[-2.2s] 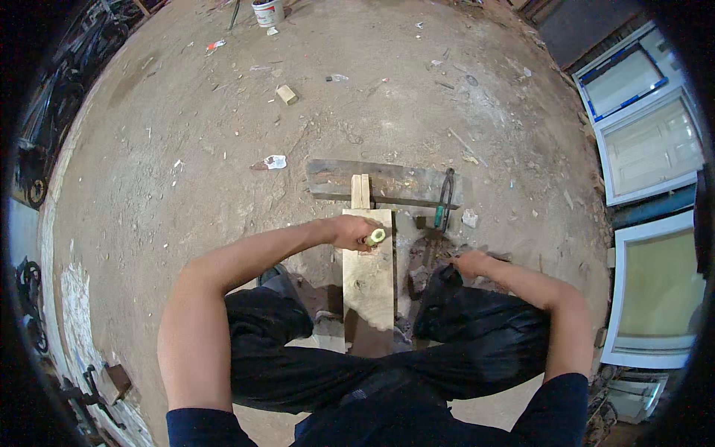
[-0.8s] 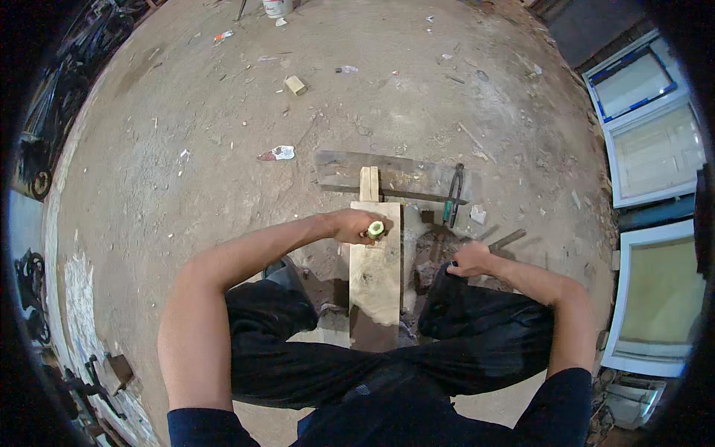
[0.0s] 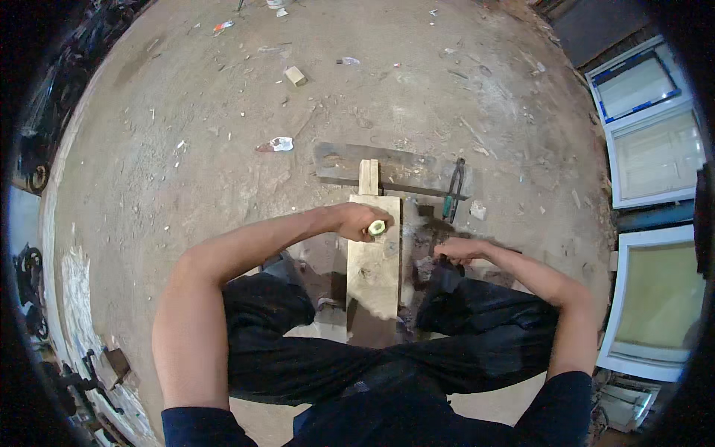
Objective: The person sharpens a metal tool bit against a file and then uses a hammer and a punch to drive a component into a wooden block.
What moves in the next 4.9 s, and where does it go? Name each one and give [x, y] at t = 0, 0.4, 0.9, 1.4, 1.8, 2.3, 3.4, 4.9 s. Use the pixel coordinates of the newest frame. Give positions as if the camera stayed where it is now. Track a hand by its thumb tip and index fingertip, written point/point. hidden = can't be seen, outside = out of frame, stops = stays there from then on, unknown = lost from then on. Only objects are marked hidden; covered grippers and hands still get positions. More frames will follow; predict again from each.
chisel with yellow-green handle: [375, 228] [382, 217] [384, 218] [381, 220] [379, 219] [379, 217] [386, 218] [386, 222]
hammer with wooden handle: [467, 253] [449, 233] [431, 208] [414, 204] [408, 202] [409, 205] [424, 200] [418, 208]
left hand: [374, 239]/[385, 228] [381, 232]/[383, 224] [384, 234]/[385, 226] [381, 234]/[383, 225] [383, 233]/[391, 223] [380, 233]/[381, 224] [393, 231]/[382, 218] [397, 238]/[391, 216]
right hand: [437, 251]/[448, 267] [440, 188]/[418, 219] [423, 187]/[413, 191] [391, 204]/[401, 197] [387, 204]/[400, 193] [390, 210]/[402, 196] [408, 202]/[416, 186] [402, 213]/[407, 214]

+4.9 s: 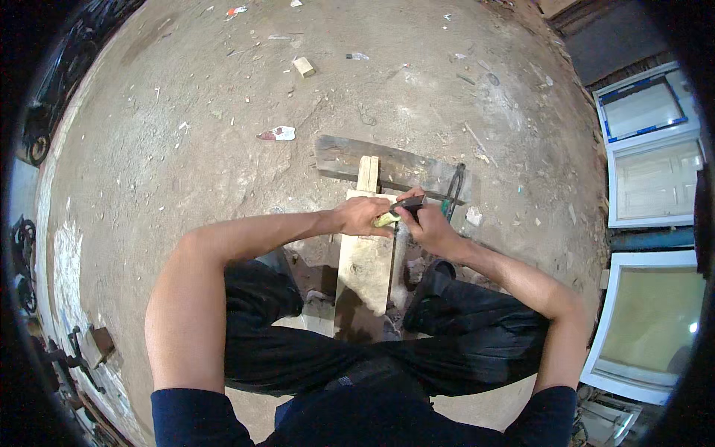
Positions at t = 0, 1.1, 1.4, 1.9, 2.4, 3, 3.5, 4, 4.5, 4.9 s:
chisel with yellow-green handle: [382, 220] [387, 221] [387, 223] [388, 219] [393, 215] [380, 223] [364, 262] [347, 267] [353, 263] [358, 254]
hammer with wooden handle: [416, 208] [421, 212] [421, 214] [423, 210] [428, 198] [437, 197] [444, 262] [472, 251] stops
left hand: [392, 236]/[388, 215] [386, 234]/[390, 225] [386, 235]/[391, 220] [392, 231]/[391, 218] [391, 234]/[389, 212] [383, 237]/[387, 229] [360, 260]/[367, 255] [344, 270]/[356, 264] [354, 258]/[361, 259] [356, 243]/[366, 244]
right hand: [399, 212]/[404, 213] [404, 214]/[409, 203] [403, 218]/[406, 207] [406, 212]/[409, 201] [413, 201]/[417, 193] [419, 194]/[418, 191] [417, 294]/[423, 284] [444, 277]/[450, 267] [430, 281]/[440, 274] [436, 277]/[440, 264]

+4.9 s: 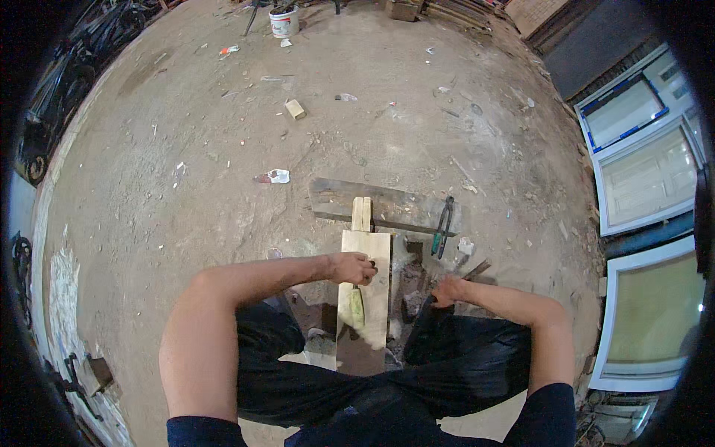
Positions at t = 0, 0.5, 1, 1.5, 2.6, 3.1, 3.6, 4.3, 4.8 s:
chisel with yellow-green handle: [355, 291] [356, 289] [354, 285] [352, 263] [364, 249] [357, 260] [359, 273] [362, 282] [361, 282]
left hand: [353, 280]/[363, 281] [354, 271]/[367, 269] [357, 265]/[364, 264] [352, 240]/[361, 240] [364, 238]/[375, 235] [352, 264]/[366, 250] [357, 286]/[361, 286] [355, 268]/[364, 266] [356, 258]/[367, 256]

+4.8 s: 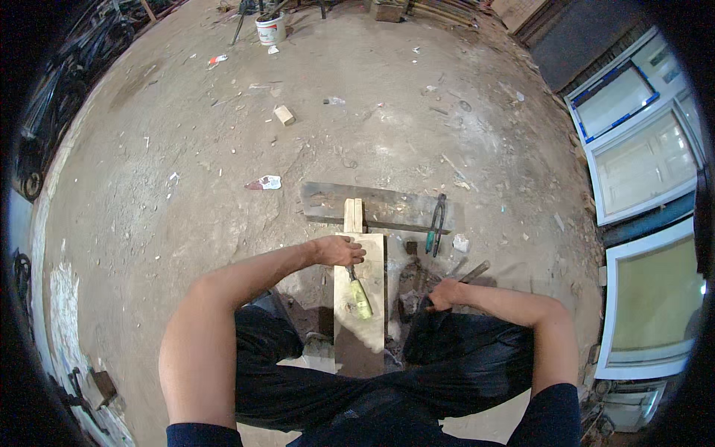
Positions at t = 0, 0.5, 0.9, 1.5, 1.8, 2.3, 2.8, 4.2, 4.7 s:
chisel with yellow-green handle: [355, 284] [360, 283] [361, 281] [354, 281] [352, 272] [347, 277] [350, 275] [338, 283] [351, 275]
left hand: [350, 261]/[360, 258] [356, 260]/[367, 259] [351, 259]/[357, 257] [349, 273]/[349, 258] [353, 260]/[337, 251] [353, 259]/[335, 253] [354, 261]/[338, 252] [340, 269]/[334, 266] [353, 260]/[338, 259]

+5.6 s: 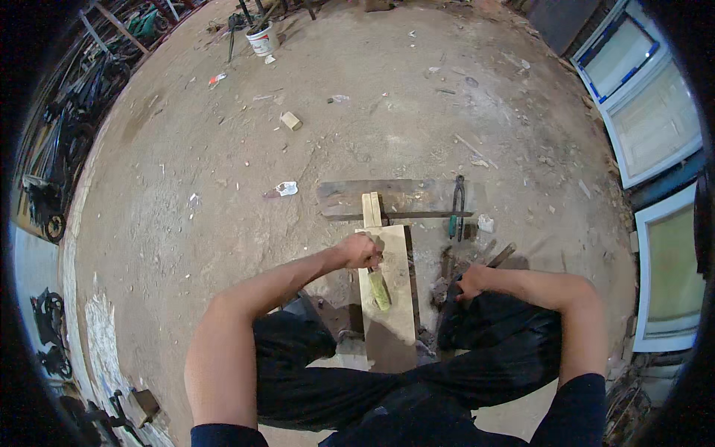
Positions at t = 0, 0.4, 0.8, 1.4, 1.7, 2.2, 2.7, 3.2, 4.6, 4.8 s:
chisel with yellow-green handle: [374, 276] [383, 268] [381, 248] [370, 255] [374, 266] [371, 267] [360, 271] [389, 273] [429, 285] [456, 253]
left hand: [382, 261]/[368, 259] [383, 253]/[366, 254] [378, 237]/[366, 245] [369, 251]/[352, 246] [369, 263]/[355, 255] [369, 262]/[356, 257] [352, 275]/[358, 254] [377, 277]/[381, 264] [428, 289]/[446, 277] [448, 264]/[457, 246]
right hand: [458, 301]/[461, 287] [459, 300]/[464, 286] [460, 300]/[463, 286] [457, 300]/[462, 287] [459, 300]/[465, 287] [459, 299]/[465, 288] [457, 300]/[465, 288] [457, 301]/[462, 287] [459, 301]/[458, 288] [452, 292]/[450, 278]

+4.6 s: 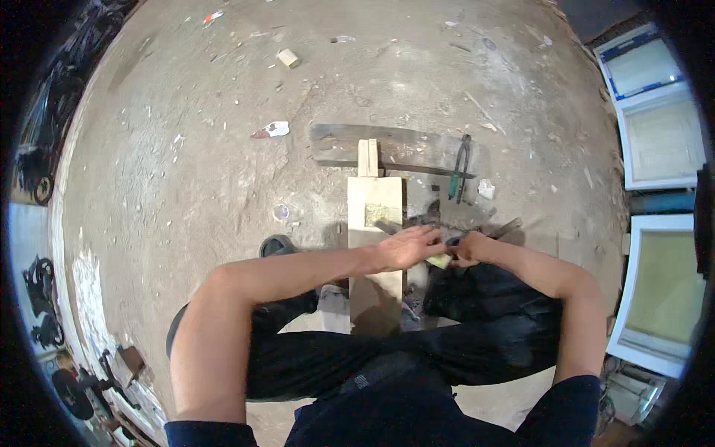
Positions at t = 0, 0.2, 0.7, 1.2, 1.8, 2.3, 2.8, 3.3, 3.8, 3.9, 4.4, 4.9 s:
chisel with yellow-green handle: [419, 247] [453, 217] [450, 228] [411, 220] [418, 214] [362, 164] [424, 201] [428, 216] [428, 211] [427, 211] [421, 206] [416, 203]
hammer with wooden handle: [489, 237] [495, 235] [497, 238] [500, 216] [484, 232] [487, 238] [480, 244] [483, 257] [488, 261] [487, 259] [483, 258] [475, 241]
left hand: [417, 251]/[438, 241] [442, 228]/[455, 209] [457, 231]/[457, 220] [438, 231]/[433, 224] [439, 216]/[433, 206] [378, 145]/[381, 153] [451, 203]/[449, 186] [452, 222]/[449, 208] [452, 219]/[446, 205] [450, 219]/[446, 205] [445, 210]/[440, 198] [438, 203]/[429, 197]
right hand: [446, 265]/[445, 251] [440, 256]/[438, 240] [453, 264]/[456, 250] [491, 220]/[493, 213] [482, 211]/[483, 208] [485, 214]/[486, 212] [478, 221]/[479, 219] [481, 213]/[483, 213] [491, 216]/[492, 215] [491, 214]/[491, 213] [484, 212]/[484, 212] [475, 194]/[481, 191]

